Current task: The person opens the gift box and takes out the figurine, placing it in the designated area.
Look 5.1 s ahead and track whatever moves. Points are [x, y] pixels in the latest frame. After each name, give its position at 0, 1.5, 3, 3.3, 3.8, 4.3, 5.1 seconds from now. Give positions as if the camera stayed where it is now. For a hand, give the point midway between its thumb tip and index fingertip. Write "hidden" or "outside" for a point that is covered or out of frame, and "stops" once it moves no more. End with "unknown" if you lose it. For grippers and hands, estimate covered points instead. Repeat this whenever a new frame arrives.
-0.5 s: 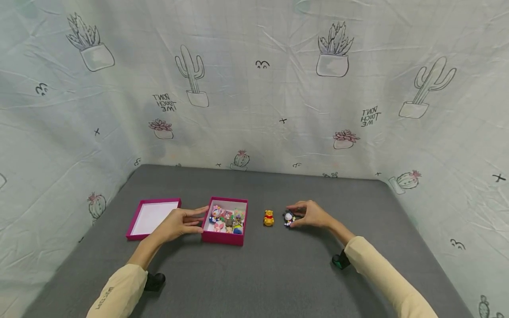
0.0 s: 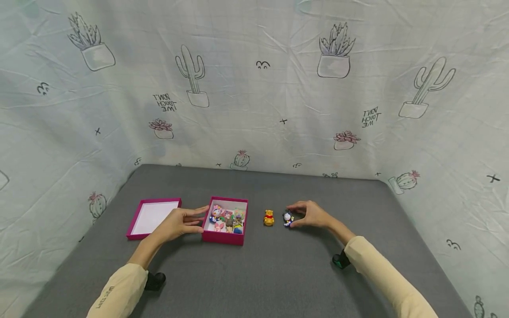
right hand: [287, 218] [252, 206] [220, 220] [220, 224] [219, 223] [221, 220] [227, 213]

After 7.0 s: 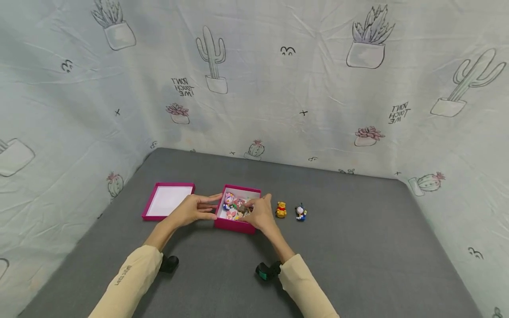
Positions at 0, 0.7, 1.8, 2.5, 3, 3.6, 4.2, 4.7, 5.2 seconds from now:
green and yellow figurine with brown hair: [241, 213] [249, 197] [249, 200] [255, 197] [282, 196] [317, 197] [335, 202] [332, 207] [324, 212]
right hand: [238, 215] [246, 197] [244, 200] [249, 200] [276, 198] [312, 198] [331, 203] [329, 208] [320, 213]

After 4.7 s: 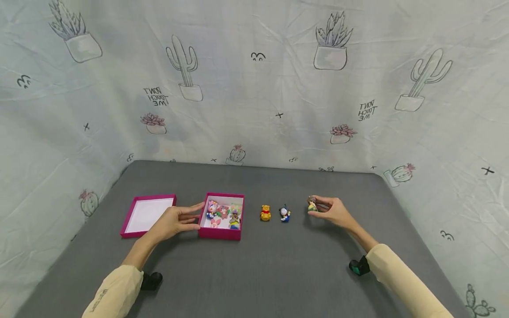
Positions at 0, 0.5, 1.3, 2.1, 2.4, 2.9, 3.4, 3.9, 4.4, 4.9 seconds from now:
green and yellow figurine with brown hair: [313, 205] [305, 210] [302, 213] stops
right hand: [310, 206] [302, 212] [299, 214] [295, 214] [300, 205] [289, 192] [253, 213] [237, 220] [230, 225] [229, 227]

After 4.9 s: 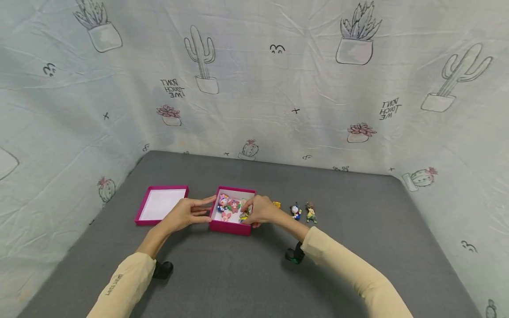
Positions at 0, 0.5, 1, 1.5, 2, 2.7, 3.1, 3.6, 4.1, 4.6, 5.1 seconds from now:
blue and yellow figurine with white base: [245, 216] [244, 217] [244, 215] [243, 215] [242, 213] [245, 201] [250, 198] [252, 195] [258, 191] [271, 195] [287, 198]
right hand: [239, 220] [241, 221] [242, 223] [241, 221] [239, 216] [240, 203] [246, 200] [248, 194] [255, 190] [270, 195] [285, 197]

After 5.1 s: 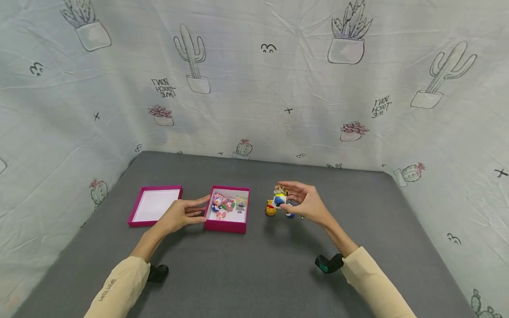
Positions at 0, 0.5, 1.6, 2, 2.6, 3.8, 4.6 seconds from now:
blue and yellow figurine with white base: [280, 197] [299, 198] [341, 203] [334, 207] [329, 212] [325, 214] [325, 214]
right hand: [279, 196] [300, 198] [340, 203] [333, 206] [327, 211] [333, 195] [291, 183]

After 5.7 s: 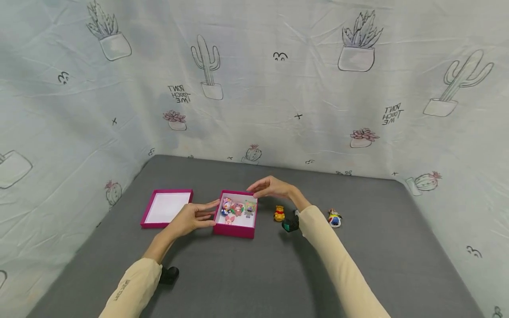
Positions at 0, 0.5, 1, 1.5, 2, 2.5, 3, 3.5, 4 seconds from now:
pale cream and gray figurine: [249, 209] [249, 209] [249, 209] [249, 209] [248, 208] [248, 206] [245, 196] [245, 191] [249, 187]
right hand: [249, 195] [243, 201] [241, 203] [246, 205] [247, 213] [246, 213] [241, 205] [242, 197] [245, 190]

